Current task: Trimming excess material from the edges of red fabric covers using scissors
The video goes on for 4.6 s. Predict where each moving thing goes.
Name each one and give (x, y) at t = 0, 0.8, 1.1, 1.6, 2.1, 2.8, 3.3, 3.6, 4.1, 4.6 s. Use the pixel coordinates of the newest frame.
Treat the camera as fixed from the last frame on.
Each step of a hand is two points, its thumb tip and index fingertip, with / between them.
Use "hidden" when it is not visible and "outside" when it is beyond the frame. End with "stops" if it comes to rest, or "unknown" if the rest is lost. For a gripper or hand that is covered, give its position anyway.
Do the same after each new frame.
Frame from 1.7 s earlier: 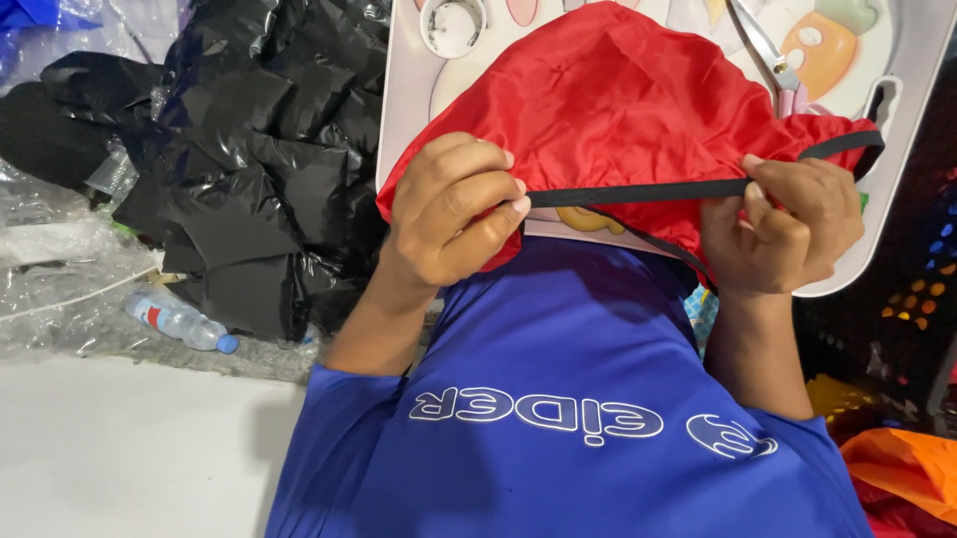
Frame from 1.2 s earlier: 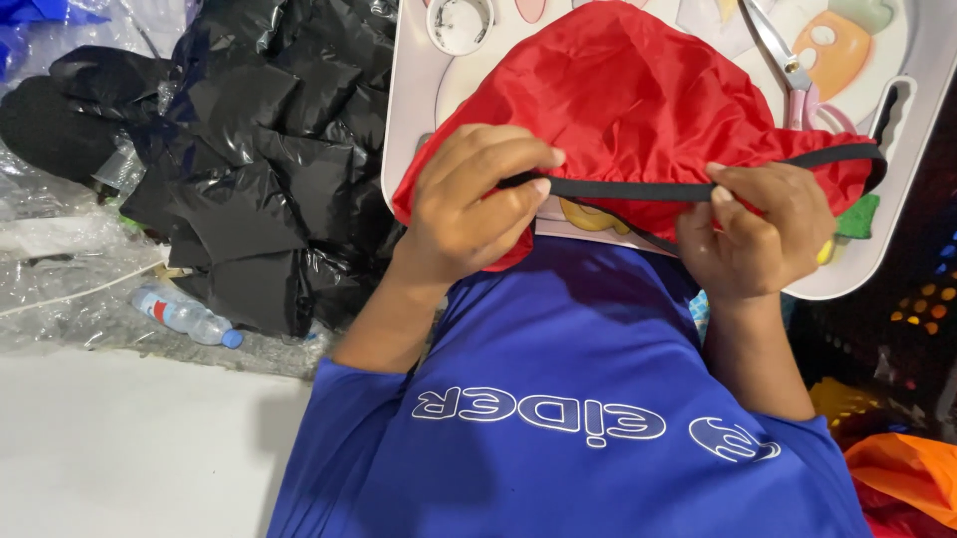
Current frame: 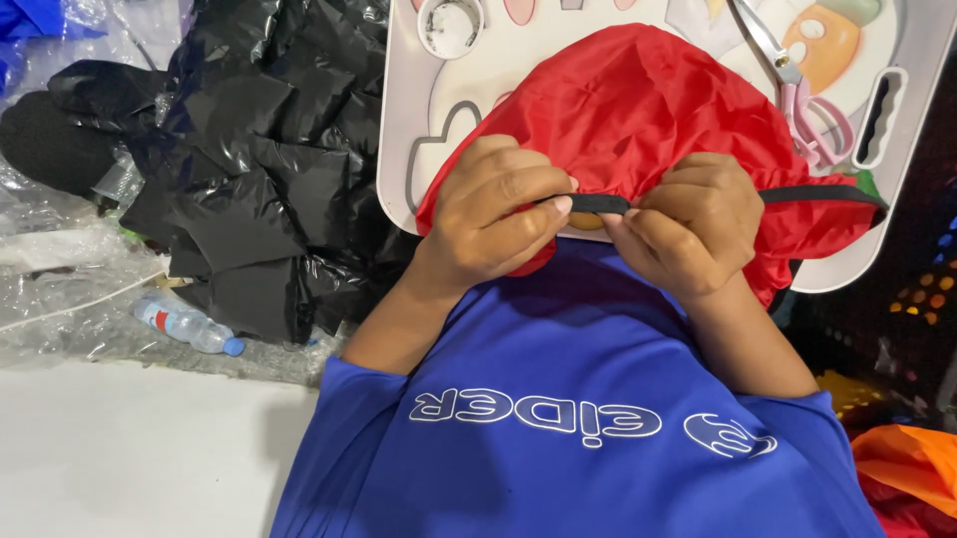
red fabric cover with black trim: (636, 149) (633, 150) (647, 158) (636, 158) (636, 160) (633, 155) (630, 135) stops
pink-handled scissors: (788, 73) (788, 73) (788, 73) (788, 73) (788, 73) (928, 95) (718, 196) (693, 204) (698, 204) (696, 215)
left hand: (578, 196)/(564, 216) (568, 197)/(555, 214) (555, 158)/(577, 134) (577, 173)/(561, 136) (581, 162)/(592, 115) (583, 141)/(544, 166) (607, 147)/(572, 146) (594, 147)/(566, 148) (596, 154)/(568, 158) (583, 161)/(586, 155)
right hand: (612, 216)/(631, 214) (602, 209)/(623, 207) (586, 184)/(599, 163) (884, 96)/(885, 90) (783, 146)/(816, 131) (864, 163)/(895, 128) (691, 289)/(746, 221) (702, 267)/(733, 234) (740, 248)/(741, 233) (720, 274)/(732, 243)

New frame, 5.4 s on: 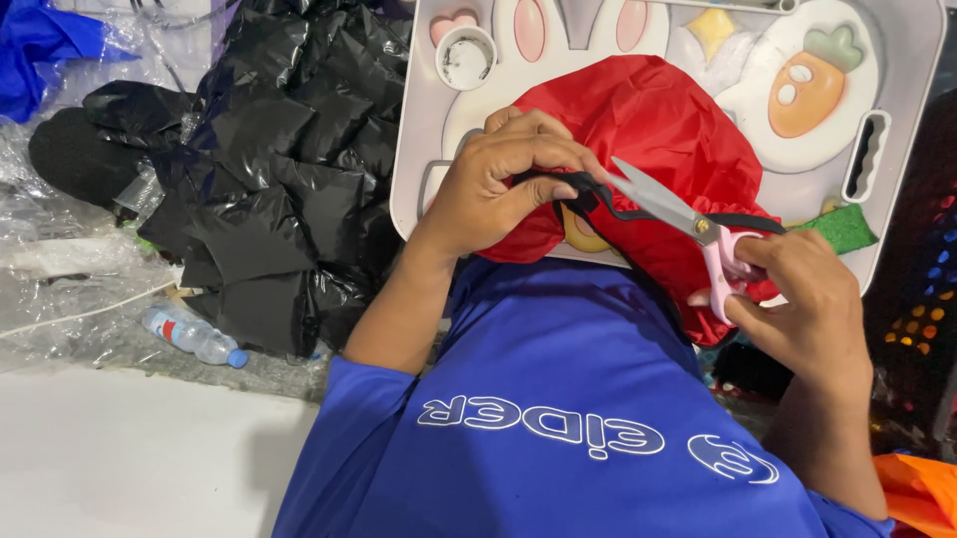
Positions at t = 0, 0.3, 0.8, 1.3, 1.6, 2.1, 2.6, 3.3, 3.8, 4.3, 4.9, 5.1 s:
red fabric cover with black trim: (631, 167) (632, 168) (639, 182) (645, 183) (649, 183) (654, 177) (644, 156) (600, 162) (602, 166) (610, 167) (634, 173) (657, 184)
pink-handled scissors: (706, 229) (687, 230) (826, 123) (807, 122) (824, 107) (801, 98) (808, 93) stops
left hand: (584, 186)/(586, 181) (586, 191)/(593, 182) (601, 175)/(583, 139) (597, 165)/(592, 155) (584, 152)/(587, 154) (562, 156)/(583, 143) (573, 160)/(595, 164) (504, 120)/(513, 146) (542, 140)/(519, 149) (587, 137)/(609, 131) (589, 145)/(582, 152) (582, 136)/(584, 144)
right hand: (731, 282)/(740, 260) (726, 270)/(732, 263) (831, 189)/(852, 169) (831, 165)/(849, 153) (856, 145)/(849, 147) (813, 148)/(859, 163) (618, 174)/(633, 155) (641, 130)/(646, 159) (653, 147)/(649, 169) (634, 144)/(626, 153) (624, 130)/(649, 138) (796, 98)/(805, 93)

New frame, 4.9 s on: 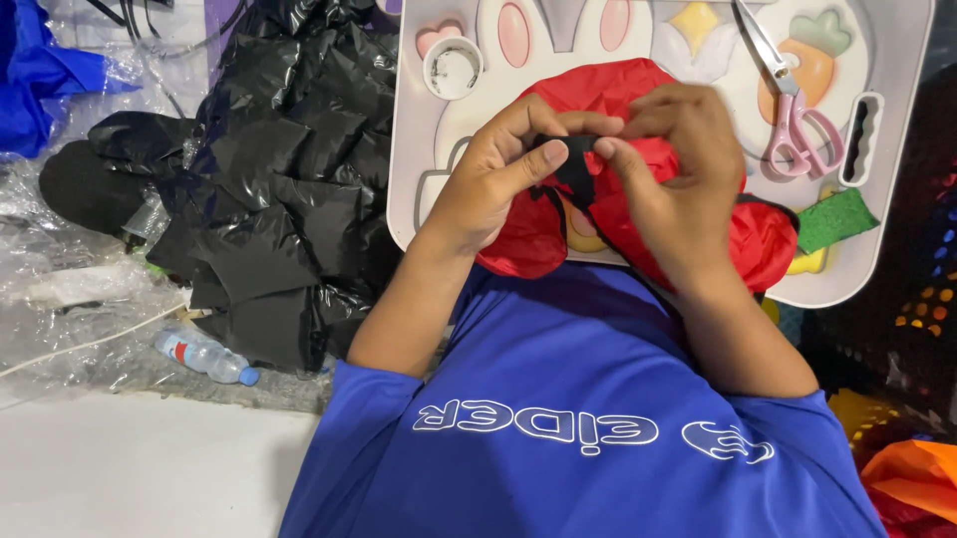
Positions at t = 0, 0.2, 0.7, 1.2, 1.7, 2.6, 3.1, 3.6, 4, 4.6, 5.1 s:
red fabric cover with black trim: (613, 172) (634, 181) (644, 184) (642, 182) (634, 183) (616, 178) (613, 176) (613, 192) (613, 199) (608, 203) (604, 204)
pink-handled scissors: (787, 84) (787, 84) (787, 84) (795, 80) (853, 97) (633, 225) (656, 212) (634, 226) (634, 227) (637, 226) (625, 234)
left hand: (564, 148)/(559, 155) (556, 139)/(560, 147) (569, 140)/(589, 125) (577, 148)/(587, 134) (568, 136)/(567, 134) (555, 135)/(559, 126) (551, 132)/(555, 124) (546, 135)/(553, 132) (547, 141)/(551, 133) (545, 147)/(552, 142) (550, 149)/(556, 141)
right hand: (602, 130)/(627, 136) (774, 86)/(783, 80) (808, 146)/(848, 126) (794, 139)/(818, 140) (773, 211)/(789, 163) (652, 292)/(676, 254) (661, 277)/(682, 240) (663, 283)/(693, 245) (673, 275)/(691, 231) (692, 258)/(697, 240) (682, 270)/(693, 240)

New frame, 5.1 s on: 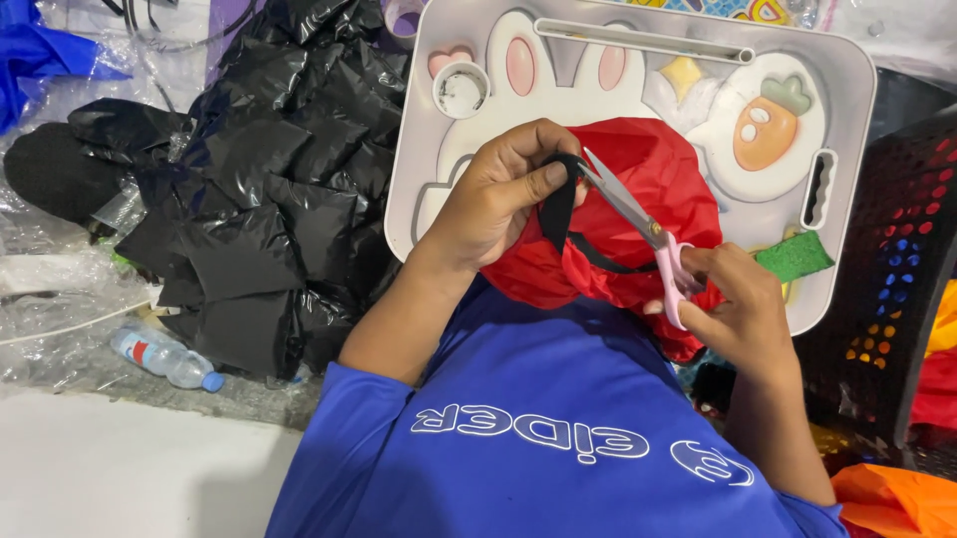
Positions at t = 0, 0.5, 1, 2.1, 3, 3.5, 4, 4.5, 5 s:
red fabric cover with black trim: (613, 221) (600, 193) (598, 190) (603, 218) (598, 201) (601, 223) (628, 219) (642, 204) (625, 188)
pink-handled scissors: (656, 236) (697, 223) (656, 237) (667, 232) (720, 112) (707, 84) (767, 159) (760, 152) (767, 135)
left hand: (568, 168)/(574, 161) (564, 160)/(569, 159) (566, 161)/(576, 156) (567, 168)/(579, 158) (610, 192)/(601, 181) (578, 179)/(586, 191) (592, 176)/(609, 175) (606, 204)/(625, 198) (614, 201)/(629, 199)
right hand: (668, 294)/(679, 266) (672, 302)/(706, 271) (653, 305)/(673, 273) (661, 291)/(678, 258) (625, 200)/(675, 170) (643, 175)/(674, 153) (765, 207)/(788, 221) (763, 179)/(781, 207) (634, 214)/(670, 189)

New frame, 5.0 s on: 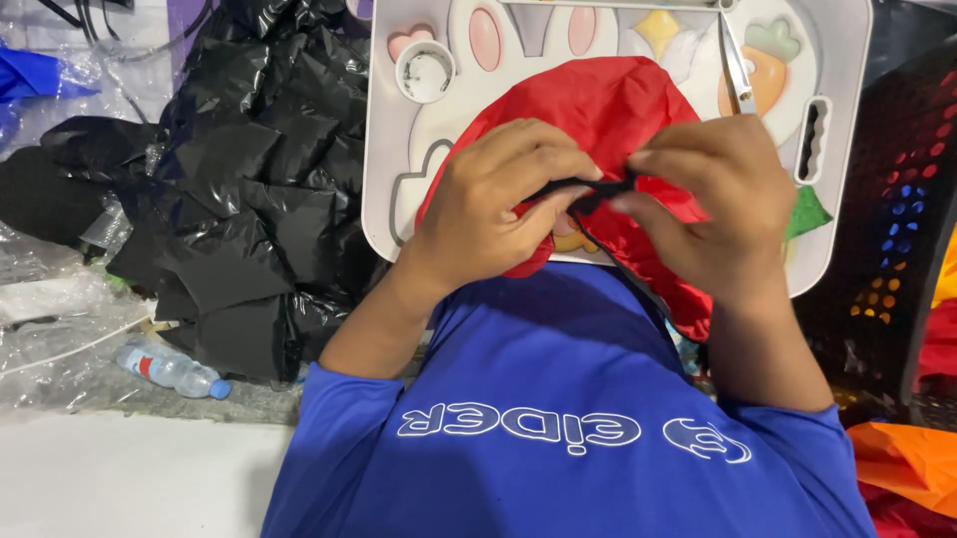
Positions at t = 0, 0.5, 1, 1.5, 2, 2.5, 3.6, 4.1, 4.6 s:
red fabric cover with black trim: (591, 164) (558, 148) (536, 118) (552, 104) (542, 171) (594, 148) (567, 152) (566, 152) (557, 144)
left hand: (580, 180)/(592, 178) (459, 165)/(450, 198) (420, 172)/(411, 190) (326, 188)/(344, 139) (263, 181)/(287, 136) (418, 183)/(377, 114) (493, 168)/(520, 174) (500, 167)/(528, 172) (450, 172)/(492, 181)
right hand: (605, 191)/(640, 161) (641, 174)/(642, 191) (683, 145)/(695, 168) (731, 100)/(731, 74) (678, 106)/(682, 107) (664, 107)/(666, 112) (612, 175)/(616, 202) (574, 202)/(588, 182) (628, 169)/(630, 175)

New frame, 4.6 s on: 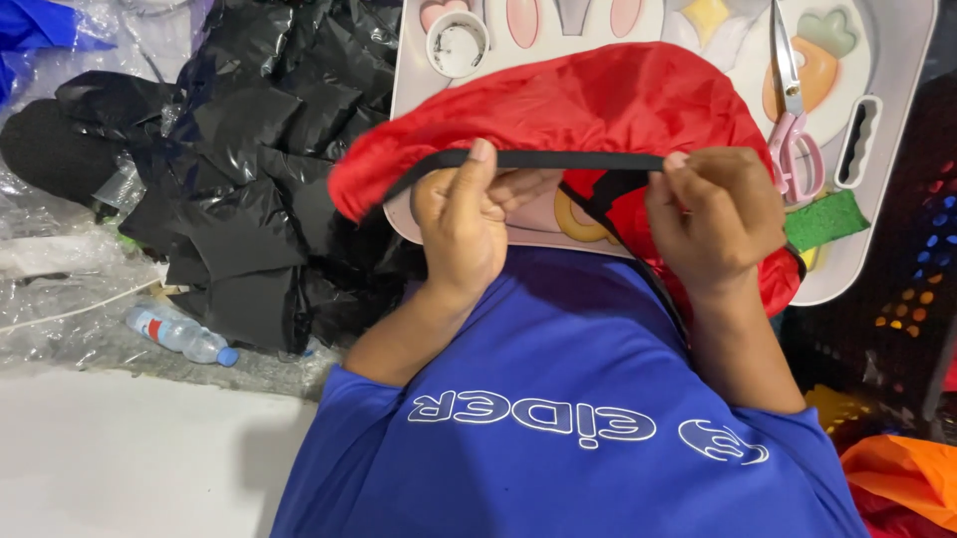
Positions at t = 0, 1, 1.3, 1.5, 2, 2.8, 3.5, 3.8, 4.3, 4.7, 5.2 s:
red fabric cover with black trim: (598, 127) (609, 123) (613, 122) (595, 151) (568, 169) (584, 163) (584, 144) (581, 144) (579, 140) (580, 141) (583, 147)
left hand: (483, 150)/(526, 162) (546, 195)/(536, 181) (528, 156)/(537, 137) (498, 155)/(517, 147) (455, 152)/(463, 178) (530, 175)/(544, 168) (477, 181)/(455, 198) (438, 168)/(437, 206) (429, 163)/(435, 194) (457, 158)/(454, 188) (439, 176)/(444, 194)
right hand: (670, 159)/(671, 166) (672, 113)/(659, 99) (662, 100)/(653, 92) (657, 73)/(648, 84) (631, 97)/(636, 111) (580, 125)/(577, 125) (721, 157)/(712, 161) (734, 163)/(725, 163) (716, 133)/(727, 148) (602, 157)/(667, 134) (687, 130)/(677, 137)

